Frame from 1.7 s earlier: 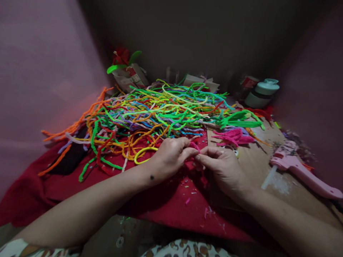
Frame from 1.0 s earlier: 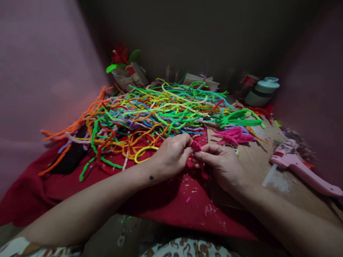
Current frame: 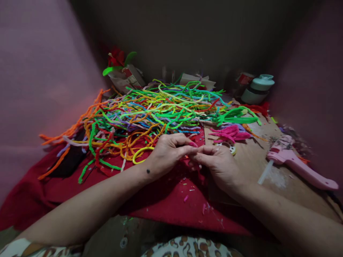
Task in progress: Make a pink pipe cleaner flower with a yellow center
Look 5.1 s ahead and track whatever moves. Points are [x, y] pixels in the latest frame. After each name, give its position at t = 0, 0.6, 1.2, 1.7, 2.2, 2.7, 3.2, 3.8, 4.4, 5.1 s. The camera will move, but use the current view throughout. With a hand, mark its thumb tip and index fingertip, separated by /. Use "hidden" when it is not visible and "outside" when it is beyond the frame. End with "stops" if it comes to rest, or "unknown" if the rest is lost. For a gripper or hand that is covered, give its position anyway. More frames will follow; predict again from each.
pink looped pipe cleaner flower: [193, 155] [193, 156] [194, 161] [193, 163] [193, 161] [198, 150] [198, 148] [195, 148] stops
left hand: [197, 150]/[197, 153] [197, 148]/[194, 152] [197, 148]/[199, 146] [193, 149]/[193, 154] [194, 146]/[193, 150] [193, 154]/[187, 161] [197, 154]/[196, 152] [199, 150]/[196, 158] [194, 153]/[191, 154] [195, 149]/[191, 154]
right hand: [193, 156]/[193, 164] [190, 156]/[194, 166] [190, 158]/[195, 168] [186, 161]/[191, 169] [188, 158]/[192, 168] [194, 147]/[197, 156] [198, 144]/[200, 151] [199, 142]/[197, 147] [194, 148]/[194, 147] [195, 149]/[195, 149]

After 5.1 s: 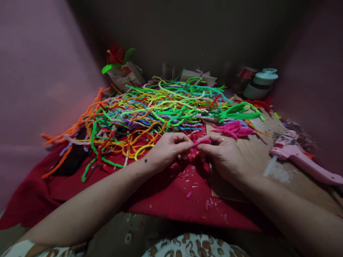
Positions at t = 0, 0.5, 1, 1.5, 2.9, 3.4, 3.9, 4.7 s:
left hand: [197, 146]/[193, 151] [198, 144]/[192, 149] [197, 142]/[194, 147] [195, 140]/[192, 147] [196, 143]/[194, 142] [197, 143]/[194, 145] [195, 141]/[194, 148] [194, 152]/[190, 156]
right hand: [197, 145]/[197, 146] [200, 138]/[200, 149] [199, 138]/[198, 145] [197, 140]/[195, 144] [198, 140]/[198, 146] [195, 147]/[196, 152] [197, 146]/[197, 151] [198, 150]/[196, 154]

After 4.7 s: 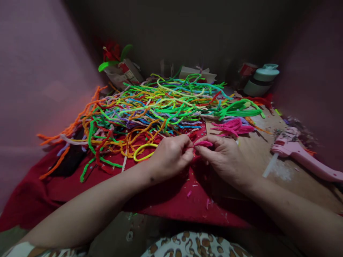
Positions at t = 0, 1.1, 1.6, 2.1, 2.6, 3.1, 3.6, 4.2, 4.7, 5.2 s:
pink looped pipe cleaner flower: [198, 146] [197, 149] [199, 143] [197, 145] [195, 129] [228, 126] [229, 123] [227, 122] [227, 126] [227, 123]
left hand: [193, 150]/[190, 155] [196, 147]/[192, 163] [195, 149]/[194, 157] [199, 151]/[195, 156] [194, 134]/[191, 134] [223, 123]/[222, 125] [224, 124]/[220, 127] [221, 124]/[217, 124] [217, 127]/[217, 127] [221, 127]/[217, 125]
right hand: [198, 148]/[196, 153] [199, 149]/[196, 150] [196, 146]/[196, 148] [199, 137]/[197, 147] [197, 149]/[203, 164] [178, 179]/[187, 184] [177, 176]/[183, 181] stops

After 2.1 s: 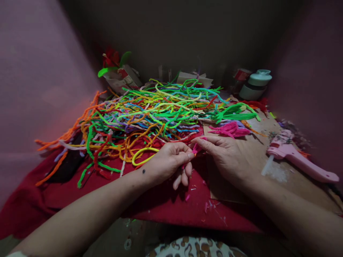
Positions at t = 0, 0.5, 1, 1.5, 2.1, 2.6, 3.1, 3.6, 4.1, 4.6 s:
pink looped pipe cleaner flower: [195, 149] [195, 133] [229, 128] [231, 125] [229, 124] [228, 128] [229, 125] stops
left hand: [197, 155]/[193, 160] [191, 138]/[188, 139] [220, 127]/[220, 129] [221, 128]/[217, 131] [219, 127]/[214, 128] [215, 130]/[215, 130] [219, 131]/[215, 129] stops
right hand: [197, 141]/[195, 151] [195, 153]/[201, 168] [177, 184]/[186, 188] [176, 180]/[182, 185] stops

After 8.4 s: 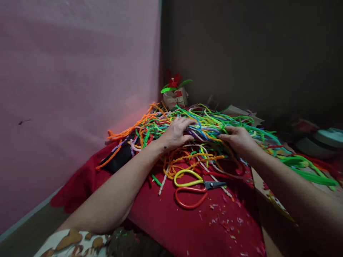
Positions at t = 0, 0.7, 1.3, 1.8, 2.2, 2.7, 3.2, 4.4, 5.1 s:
bunch of pink pipe cleaner petals: [306, 193] [306, 193] [306, 193] [299, 188] [292, 182] [293, 182] [302, 186] [291, 193] [291, 193]
left hand: [192, 136]/[195, 126] [189, 143]/[188, 141] [197, 145]/[205, 138] [196, 145]/[201, 138] [198, 146]/[201, 138] [196, 145]/[201, 138] [196, 145]/[201, 137] [196, 145]/[202, 138] [200, 142]/[201, 138]
right hand: [217, 138]/[219, 137] [216, 139]/[215, 131] [304, 166]/[296, 164] [299, 180]/[296, 165] [302, 175]/[301, 163] [310, 177]/[301, 167] [320, 176]/[310, 169] [342, 180]/[326, 173] [279, 205]/[260, 200]

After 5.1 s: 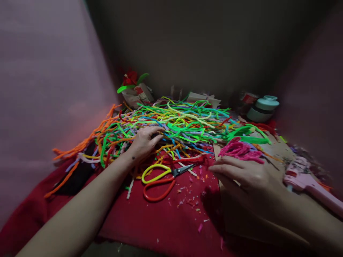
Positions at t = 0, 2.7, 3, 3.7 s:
pile of multicolored pipe cleaners: [162, 128] [160, 123] [162, 121] [159, 121]
right hand: [221, 174]/[211, 175] [186, 122]/[184, 120] [185, 122]/[183, 121] [185, 123]/[184, 124]

